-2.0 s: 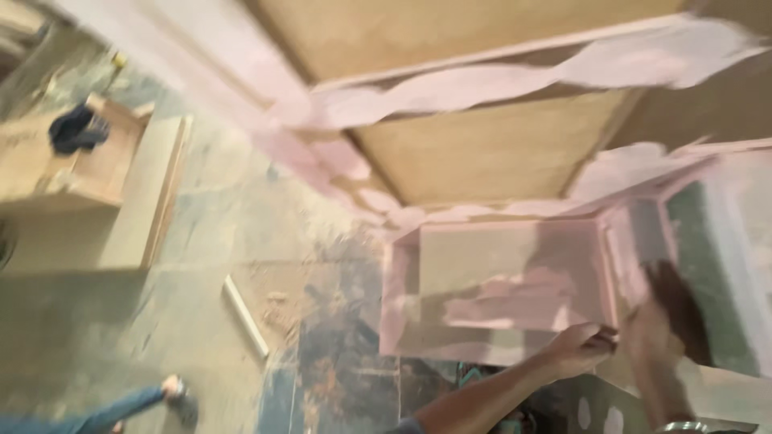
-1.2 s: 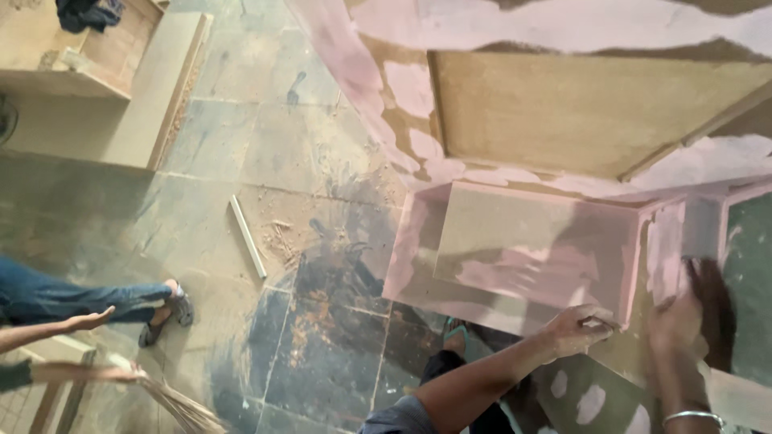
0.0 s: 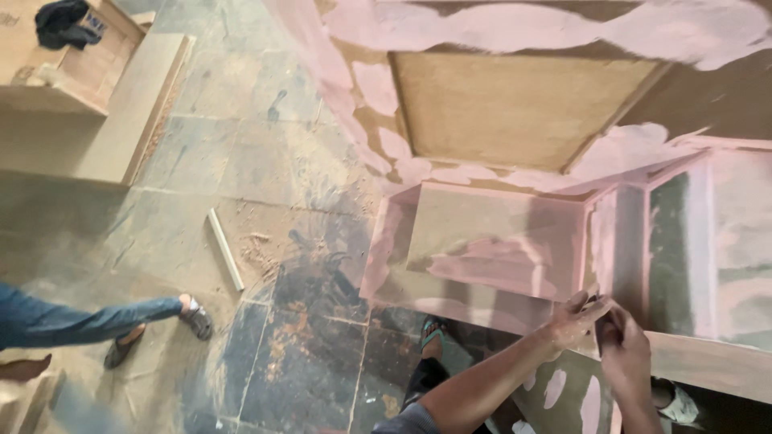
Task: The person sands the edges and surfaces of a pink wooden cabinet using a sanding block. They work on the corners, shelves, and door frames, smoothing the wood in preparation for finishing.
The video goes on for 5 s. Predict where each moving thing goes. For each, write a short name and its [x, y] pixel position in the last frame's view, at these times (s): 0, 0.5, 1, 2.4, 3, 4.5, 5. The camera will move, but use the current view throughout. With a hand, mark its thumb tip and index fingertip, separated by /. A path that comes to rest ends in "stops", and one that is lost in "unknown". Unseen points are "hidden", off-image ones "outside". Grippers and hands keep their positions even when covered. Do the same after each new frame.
folded dark sandpaper piece: [590, 303] [563, 275] [570, 274] [587, 285] [575, 294] [498, 275] hidden
dark brown sandpaper piece: [604, 328] [584, 296] [590, 304] [597, 306] [588, 313] [519, 285] hidden
left hand: [609, 303]/[605, 301] [575, 286]/[587, 273] [582, 283]/[590, 257] [584, 286]/[594, 286] [569, 306]/[576, 315] [516, 281]/[515, 278] [480, 283]/[498, 253]
right hand: [608, 320]/[607, 300] [612, 298]/[608, 278] [601, 294]/[610, 268] [585, 312]/[601, 275] [589, 311]/[598, 292] [522, 301]/[526, 276] [516, 278]/[527, 260]

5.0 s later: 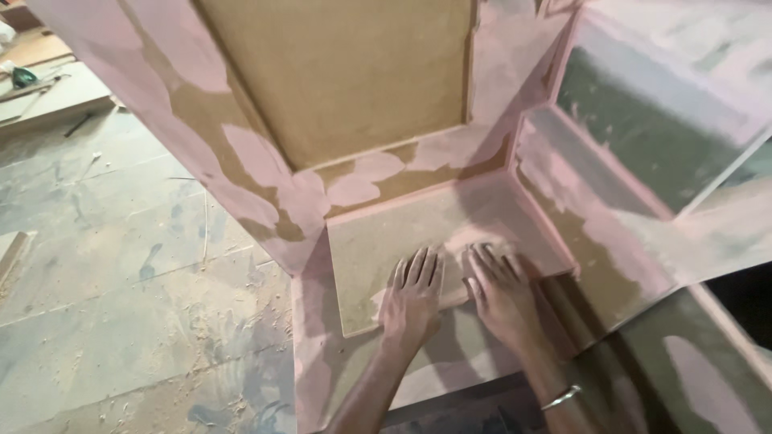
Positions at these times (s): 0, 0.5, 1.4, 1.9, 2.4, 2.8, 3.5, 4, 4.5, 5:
left hand: [438, 309]/[439, 254] [395, 295]/[392, 258] [400, 308]/[403, 263] [401, 297]/[405, 260] [399, 301]/[400, 260] [405, 304]/[393, 256] [402, 302]/[386, 258] [391, 303]/[381, 259] [393, 301]/[391, 259] [391, 305]/[396, 265]
right hand: [475, 278]/[475, 251] [442, 312]/[438, 282] [453, 311]/[448, 282] [477, 304]/[476, 280] [489, 285]/[491, 268] [462, 283]/[459, 260] [445, 260]/[447, 252] [421, 257]/[419, 245] [429, 317]/[424, 290] [462, 323]/[456, 297]

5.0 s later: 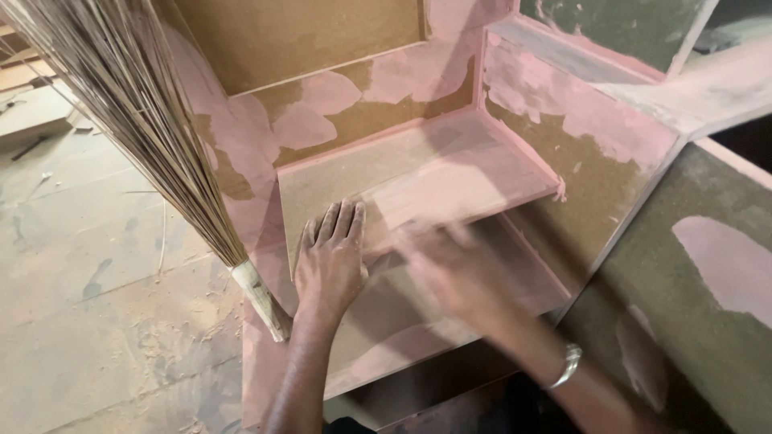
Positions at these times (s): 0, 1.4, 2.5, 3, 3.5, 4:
dark brown sandpaper piece: hidden [514, 176] outside outside outside outside
left hand: [353, 254]/[356, 203] [490, 215]/[489, 206] [613, 75]/[607, 83] [631, 26]/[584, 57] [672, 34]/[608, 55] [635, 55]/[581, 65]
right hand: [435, 255]/[425, 226] [505, 156]/[498, 169] outside/[596, 7] outside outside outside

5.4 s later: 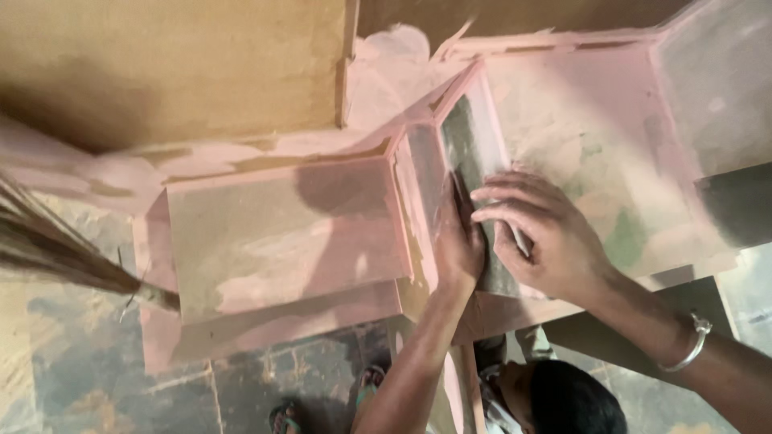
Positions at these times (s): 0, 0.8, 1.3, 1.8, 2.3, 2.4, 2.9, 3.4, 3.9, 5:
folded dark sandpaper piece: [460, 193] [455, 188] [455, 186] [455, 184] [462, 171] [447, 125] [452, 119] [476, 106] [458, 111] [477, 94]
left hand: [463, 199]/[448, 165] [460, 214]/[452, 182] [463, 184]/[446, 147] [472, 204]/[451, 160] [463, 196]/[445, 154] [454, 180]/[443, 140] [467, 139]/[454, 104] [467, 136]/[459, 102] [455, 140]/[455, 104] [469, 120]/[471, 86]
right hand: [499, 228]/[481, 218] [499, 227]/[482, 217] [500, 228]/[484, 219] [502, 228]/[485, 218] [504, 230]/[486, 219] [504, 230]/[487, 219] [504, 228]/[490, 218] [506, 227]/[491, 217] [506, 229]/[493, 219] [505, 222]/[489, 203]

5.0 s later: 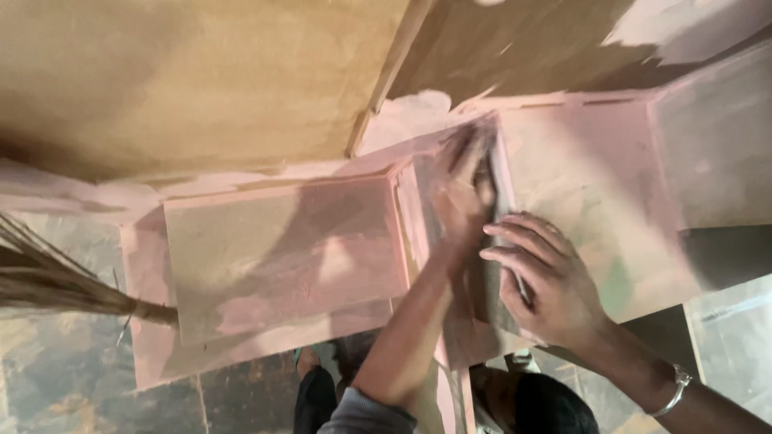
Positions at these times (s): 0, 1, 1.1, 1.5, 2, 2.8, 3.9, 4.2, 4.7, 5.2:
folded dark sandpaper piece: [485, 135] [495, 130] [487, 135] [482, 133] [477, 138] [468, 143] [452, 171] [457, 191] [457, 185] [453, 165]
dark brown sandpaper piece: [525, 287] [537, 191] [537, 192] [537, 192] [537, 193] [536, 190] stops
left hand: [475, 158]/[480, 127] [475, 155]/[481, 121] [475, 151]/[482, 119] [478, 149]/[485, 120] [477, 150]/[484, 119] [469, 153]/[476, 123] [453, 189]/[445, 159] [458, 223]/[446, 187] [458, 197]/[448, 163] [456, 196]/[446, 159]
right hand: [506, 267]/[493, 248] [522, 184]/[511, 163] [523, 183]/[511, 163] [521, 184]/[508, 166] [522, 183]/[508, 165] stops

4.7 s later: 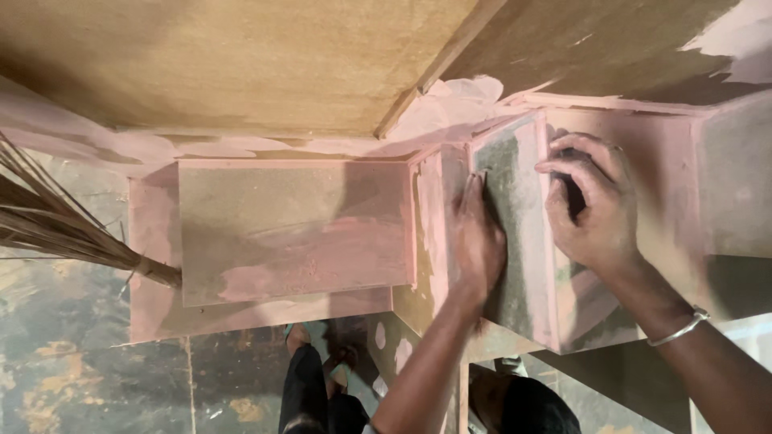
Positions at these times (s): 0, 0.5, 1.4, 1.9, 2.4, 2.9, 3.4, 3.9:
folded dark sandpaper piece: [482, 182] [481, 161] [483, 164] [489, 228] [497, 256] [502, 282] [528, 303] [538, 300]
left hand: [481, 194]/[477, 158] [479, 193]/[475, 154] [482, 203]/[477, 167] [484, 263]/[481, 220] [530, 290]/[490, 241] [536, 324]/[496, 264] [562, 355]/[522, 271] [575, 364]/[543, 278]
right hand: [559, 183]/[545, 168] [559, 183]/[545, 167] [559, 182]/[544, 169] [558, 181]/[545, 172] [557, 179]/[545, 171] [558, 177]/[546, 169] [573, 177]/[551, 164] [578, 176]/[560, 157]

